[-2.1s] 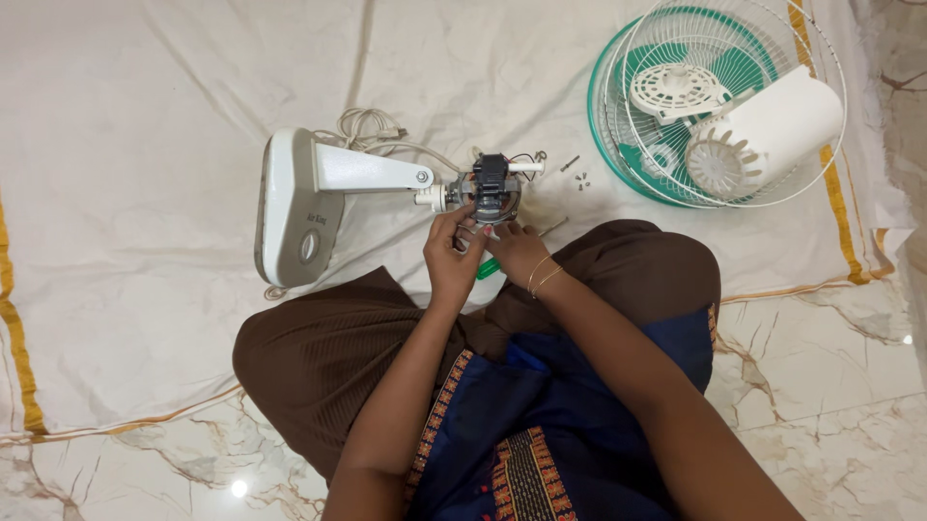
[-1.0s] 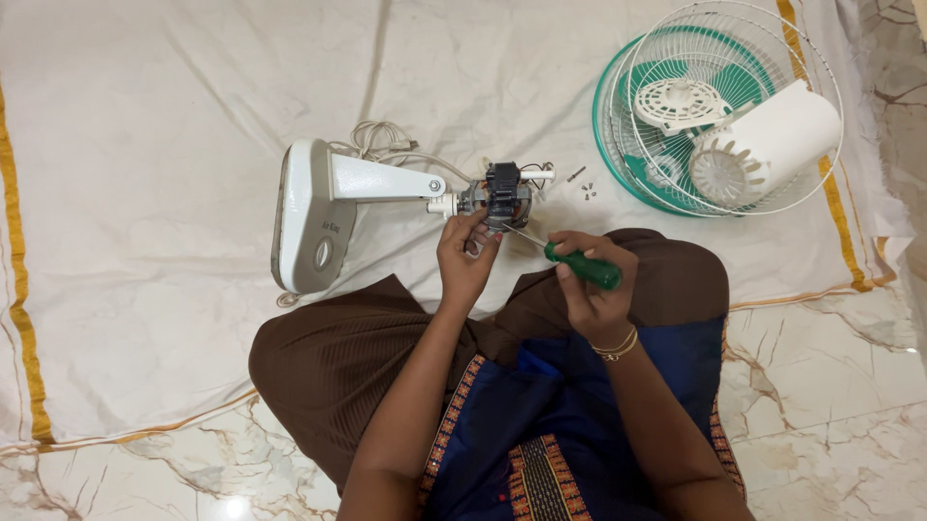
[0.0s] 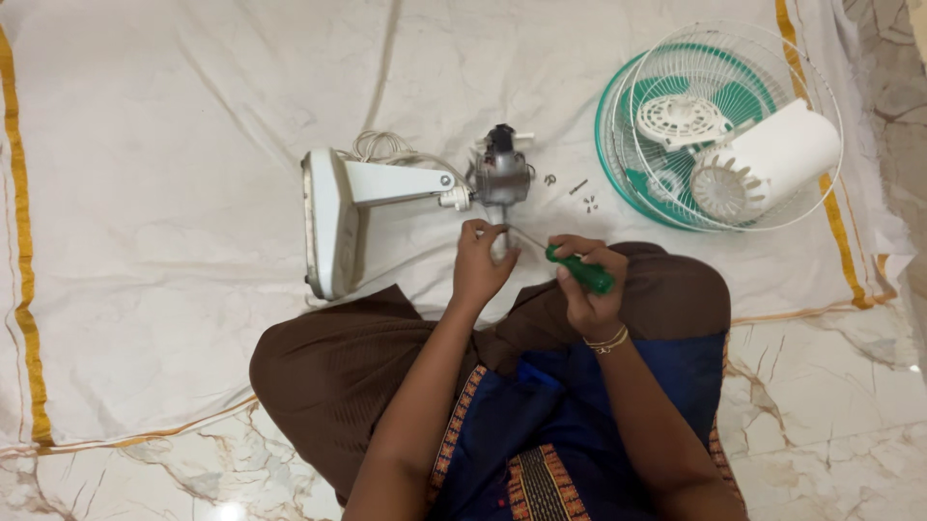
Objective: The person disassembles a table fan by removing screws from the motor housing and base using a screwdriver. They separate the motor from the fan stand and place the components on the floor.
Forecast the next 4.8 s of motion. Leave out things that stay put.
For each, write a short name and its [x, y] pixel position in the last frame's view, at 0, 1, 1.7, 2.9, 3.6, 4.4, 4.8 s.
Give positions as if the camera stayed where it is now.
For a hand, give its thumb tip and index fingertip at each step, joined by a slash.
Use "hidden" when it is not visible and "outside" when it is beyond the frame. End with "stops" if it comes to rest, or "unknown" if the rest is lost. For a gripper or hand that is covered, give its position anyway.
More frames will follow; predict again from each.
white fan stand with motor: [385, 185] [372, 216] [374, 213] [372, 200] [380, 201] [368, 199] [372, 199]
green-handled screwdriver: [561, 258] [532, 223] [573, 259] stops
left hand: [514, 250]/[501, 223] [481, 177]/[470, 178] [485, 187]/[474, 176] [504, 221]/[479, 195] [478, 261]/[465, 243] [472, 248]/[486, 238] [471, 240]/[493, 234]
right hand: [560, 269]/[584, 261] [526, 250]/[524, 237] [490, 198]/[508, 181] [491, 229]/[520, 174] [496, 260]/[529, 197] [510, 246]/[503, 214] [502, 239]/[508, 199]

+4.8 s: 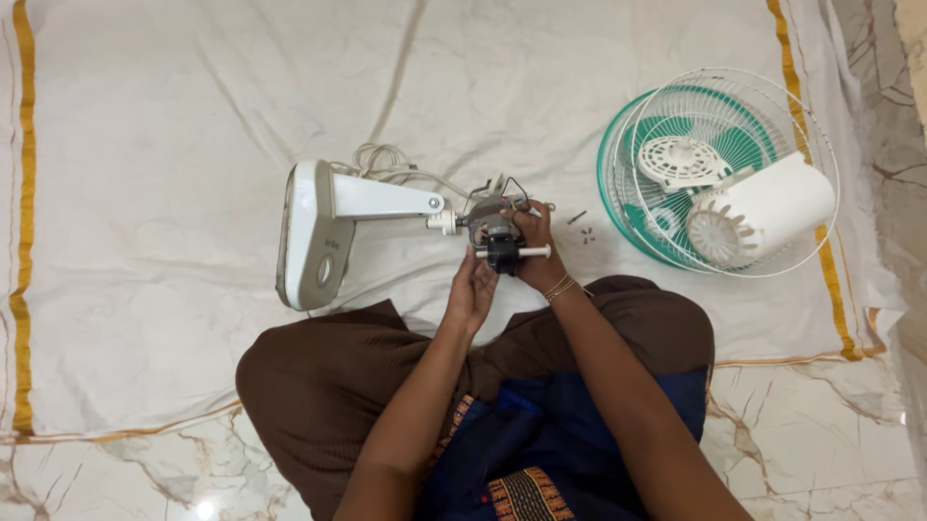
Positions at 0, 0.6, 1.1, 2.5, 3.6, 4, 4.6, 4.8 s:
white fan stand with motor: [371, 201] [375, 202] [382, 208] [370, 208] [368, 195] [369, 193] [370, 159] [365, 145]
left hand: [467, 248]/[488, 243] [480, 242]/[490, 245] [478, 248]/[486, 258] [274, 230]/[267, 225] [303, 194]/[307, 201] [334, 220]/[296, 200] [373, 215]/[315, 201] [376, 203]/[316, 188]
right hand: [497, 250]/[504, 211] [492, 253]/[530, 205] [498, 271]/[533, 223] [553, 210]/[544, 193] [519, 228]/[512, 231] [508, 234]/[516, 228] [519, 94]/[510, 97] [506, 88]/[500, 94]

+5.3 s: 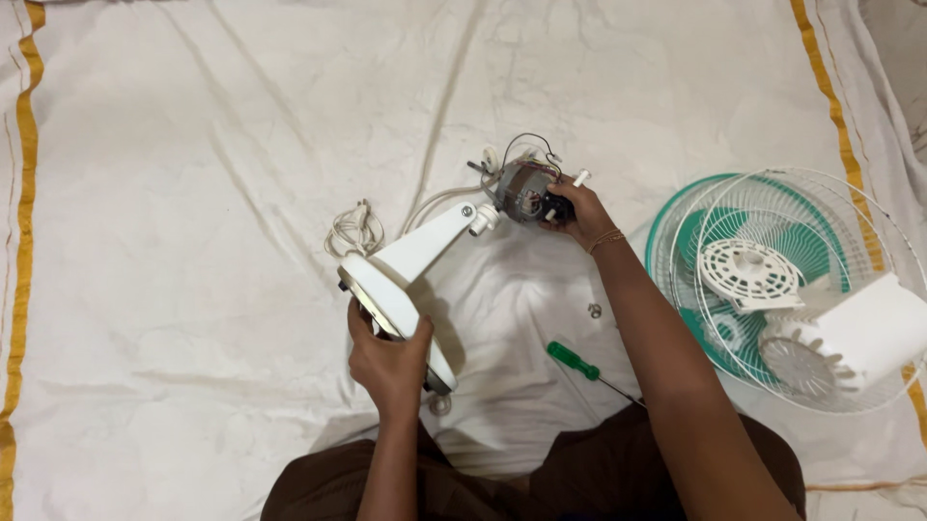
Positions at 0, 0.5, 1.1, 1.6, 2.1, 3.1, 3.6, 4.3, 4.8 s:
white fan stand with motor: [414, 255] [420, 265] [439, 279] [471, 294] [476, 286] [492, 283] [514, 278] [455, 358] [444, 347]
black rubber foot with screw: hidden hidden hidden hidden hidden hidden [599, 268] [588, 317] [572, 293]
left hand: [426, 318]/[353, 298] [426, 314]/[361, 290] [414, 313]/[382, 294] [436, 338]/[401, 311] [408, 306]/[395, 295] [427, 302]/[434, 280] [479, 300]/[450, 261] [406, 382]/[347, 335] [395, 387]/[326, 347]
right hand: [555, 184]/[545, 181] [442, 382]/[458, 320] [474, 379]/[466, 319] [544, 381]/[524, 333] [550, 379]/[548, 323] [549, 308]/[574, 272] [571, 279]/[610, 249] [548, 324]/[579, 277] [527, 321]/[557, 266]

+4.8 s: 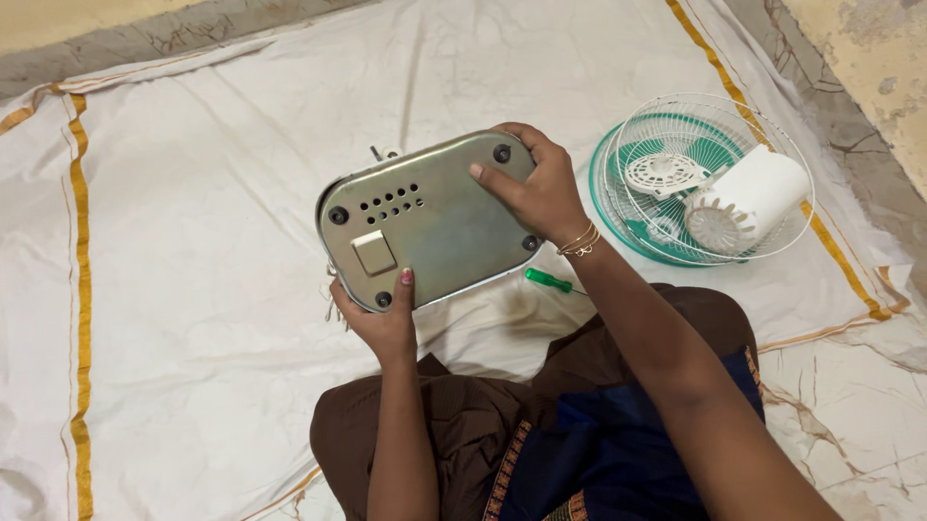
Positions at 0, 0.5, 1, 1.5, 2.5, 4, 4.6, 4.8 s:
white fan stand with motor: [432, 217] [432, 225] [442, 222] [440, 230] [443, 246] [446, 257] stops
green-handled screwdriver: [563, 287] [563, 287] [563, 287] [563, 287] [576, 283] [609, 227] [605, 222] [596, 213]
black rubber foot with screw: [501, 152] [499, 155] [509, 157] [502, 164] [504, 189] stops
left hand: [406, 271]/[352, 261] [413, 278]/[348, 275] [417, 272]/[357, 266] [475, 279]/[418, 272] [460, 276]/[475, 237] [467, 286]/[488, 229] stops
right hand: [476, 171]/[488, 139] [479, 168]/[485, 148] [491, 166]/[499, 151] [483, 173]/[490, 157] [539, 277]/[545, 265] [644, 250]/[603, 229] [637, 240]/[598, 225] [620, 231]/[600, 205]

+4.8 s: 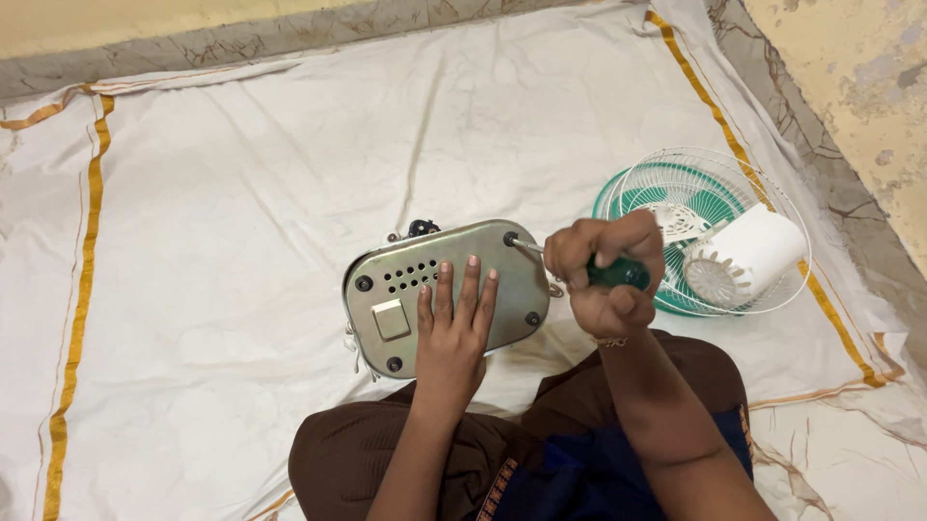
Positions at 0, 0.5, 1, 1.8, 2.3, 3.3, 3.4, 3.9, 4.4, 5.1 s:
green-handled screwdriver: [601, 269] [593, 276] [596, 286] [587, 297] [570, 272] [590, 267] [590, 260] [579, 264] [587, 251] [592, 239]
right hand: [626, 292]/[606, 261] [602, 296]/[578, 286] [614, 309]/[599, 282] [621, 303]/[570, 305] [659, 288]/[614, 281] [613, 278]/[634, 259] [618, 284]/[635, 262] [610, 310]/[592, 297] [615, 249]/[672, 238] [663, 252]/[666, 213]

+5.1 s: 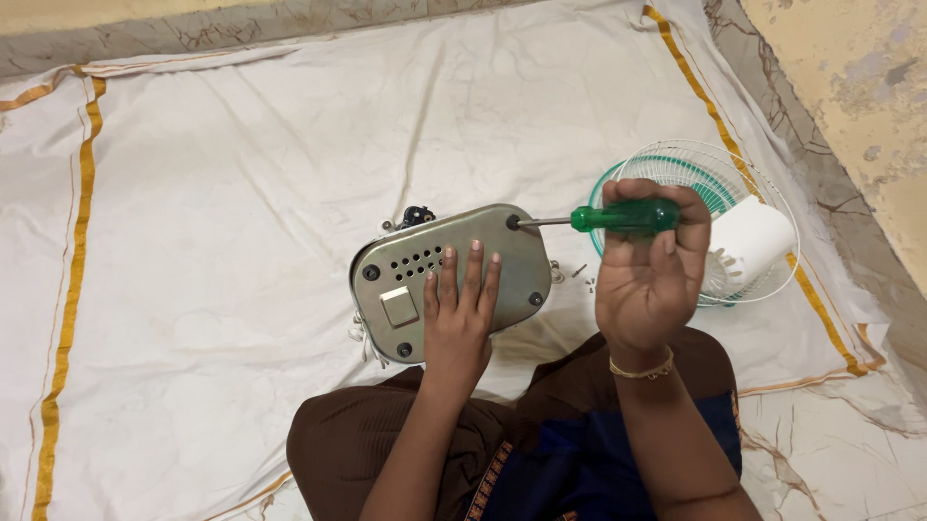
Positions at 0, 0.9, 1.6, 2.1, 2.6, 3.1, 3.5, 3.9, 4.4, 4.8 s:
white fan stand with motor: hidden [448, 282] [448, 284] [449, 285] [448, 282] [459, 263] [458, 272] [457, 271] [463, 272] hidden
green-handled screwdriver: [597, 219] [612, 252] [560, 258] [558, 257] [613, 252] [612, 267] [593, 268] [621, 241] [689, 306] [668, 344]
black rubber foot with screw: [513, 221] [511, 221] [511, 223] [517, 226] [586, 228] [592, 250] [575, 248] stops
right hand: [666, 231]/[669, 193] [546, 254]/[563, 229] [520, 238]/[512, 222] [510, 232]/[516, 218] [590, 239]/[588, 227] [587, 256]/[590, 249] [572, 251]/[578, 245] [605, 225]/[623, 227] [807, 273]/[765, 303] [792, 423]/[731, 405]

